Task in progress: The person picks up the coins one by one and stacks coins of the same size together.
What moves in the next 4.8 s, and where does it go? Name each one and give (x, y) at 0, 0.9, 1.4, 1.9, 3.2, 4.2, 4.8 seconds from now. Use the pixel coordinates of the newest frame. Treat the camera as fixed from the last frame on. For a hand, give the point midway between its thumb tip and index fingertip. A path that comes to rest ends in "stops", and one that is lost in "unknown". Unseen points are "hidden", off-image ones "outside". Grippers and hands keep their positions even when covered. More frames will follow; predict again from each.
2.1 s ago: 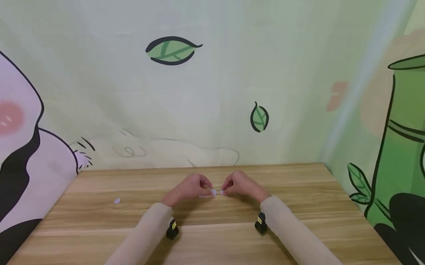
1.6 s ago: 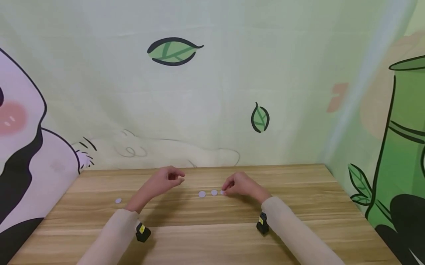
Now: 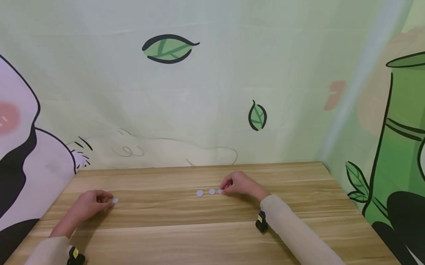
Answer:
small silver coin: (116, 200) (115, 200) (115, 200) (115, 200) (122, 197) (135, 193) (145, 191)
left hand: (120, 195) (121, 196) (121, 196) (122, 196) (128, 193) (139, 190) (149, 187)

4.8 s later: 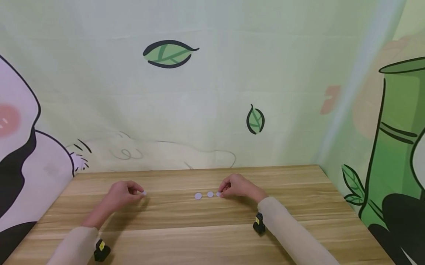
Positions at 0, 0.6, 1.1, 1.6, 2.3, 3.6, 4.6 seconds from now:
small silver coin: (144, 194) (156, 193) (165, 194) (172, 193) (184, 191) (210, 189) (217, 192)
left hand: (147, 190) (158, 189) (167, 189) (173, 189) (183, 187) (207, 185) (214, 189)

